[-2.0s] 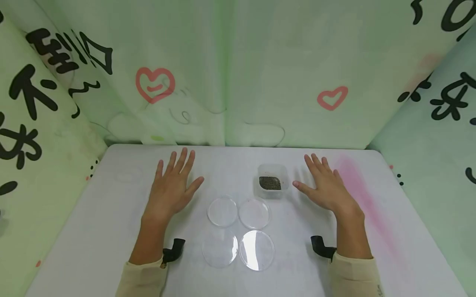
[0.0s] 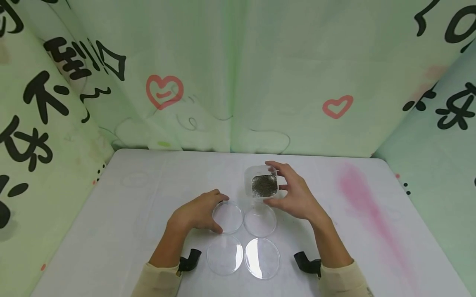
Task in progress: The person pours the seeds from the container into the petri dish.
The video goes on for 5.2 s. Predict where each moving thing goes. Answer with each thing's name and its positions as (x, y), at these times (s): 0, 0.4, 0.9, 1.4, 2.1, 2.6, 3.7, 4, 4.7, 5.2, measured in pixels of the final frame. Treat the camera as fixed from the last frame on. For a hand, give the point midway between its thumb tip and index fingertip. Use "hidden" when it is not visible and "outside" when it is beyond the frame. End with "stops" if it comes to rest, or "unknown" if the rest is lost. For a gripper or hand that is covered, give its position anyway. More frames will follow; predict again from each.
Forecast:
clear square plastic seed container: (263, 183) (255, 186) (249, 190) (245, 193) (241, 196) (240, 197) (237, 195) (235, 195) stops
right hand: (271, 181) (265, 185) (260, 188) (256, 191) (252, 194) (251, 194) (249, 195) (247, 195) (244, 195) (243, 194)

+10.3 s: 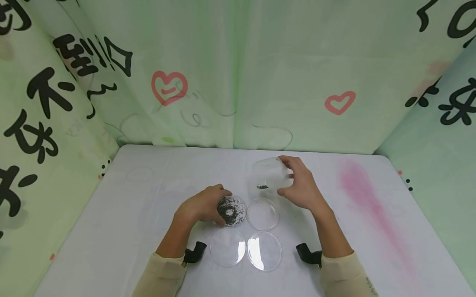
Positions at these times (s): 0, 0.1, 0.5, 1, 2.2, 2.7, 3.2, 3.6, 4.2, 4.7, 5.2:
clear square plastic seed container: (270, 176) (274, 175) (282, 176) (284, 179) stops
clear round petri dish: (231, 211) (232, 211) (231, 211) (231, 211) (230, 210) (229, 209) (226, 207) (223, 206) stops
clear round petri dish lid: (228, 247) (228, 247) (228, 247) (228, 247) (228, 247) (228, 247) (228, 247) (226, 247) (226, 247) (226, 247) (233, 236)
right hand: (284, 173) (289, 173) (294, 175) (296, 178) (255, 193) (239, 229) (232, 240) (230, 241) (228, 249) (229, 249) (237, 236)

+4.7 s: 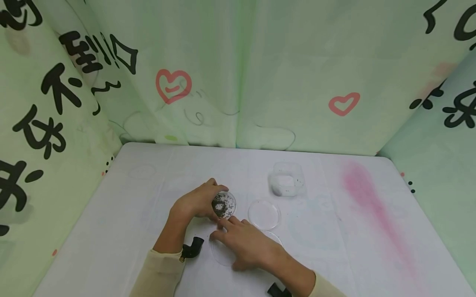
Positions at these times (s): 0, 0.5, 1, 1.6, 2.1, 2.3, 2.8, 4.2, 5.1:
clear round petri dish lid: (228, 246) (236, 235) (242, 219) (231, 209) (224, 206) stops
left hand: (232, 204) (232, 205) (232, 205) (232, 204) (229, 201) (226, 201) (224, 201) (241, 202) (269, 213)
right hand: (231, 248) (239, 235) (244, 220) (235, 210) (228, 206) (226, 206) (222, 206) (256, 196) (295, 175)

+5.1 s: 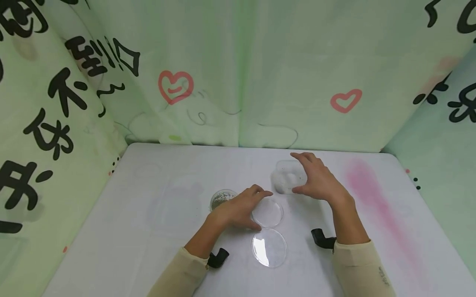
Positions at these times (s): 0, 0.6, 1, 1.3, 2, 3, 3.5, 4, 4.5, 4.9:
clear square plastic seed container: (289, 177) (290, 177) (292, 175) (294, 175) (287, 181) (283, 186) (283, 187) (280, 188) (276, 189) (276, 188)
right hand: (297, 171) (299, 174) (300, 173) (303, 173) (297, 178) (291, 186) (291, 186) (289, 186) (285, 188) (285, 188)

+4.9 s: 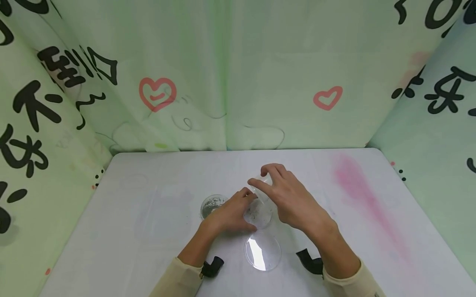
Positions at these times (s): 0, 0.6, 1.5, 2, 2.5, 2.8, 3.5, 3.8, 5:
clear square plastic seed container: (264, 190) (263, 189) (261, 189) (261, 189) (260, 189) (260, 189) (270, 185) (275, 183) (288, 180)
right hand: (273, 189) (272, 189) (271, 190) (270, 190) (270, 191) (270, 191) (279, 184) (284, 182) (301, 177)

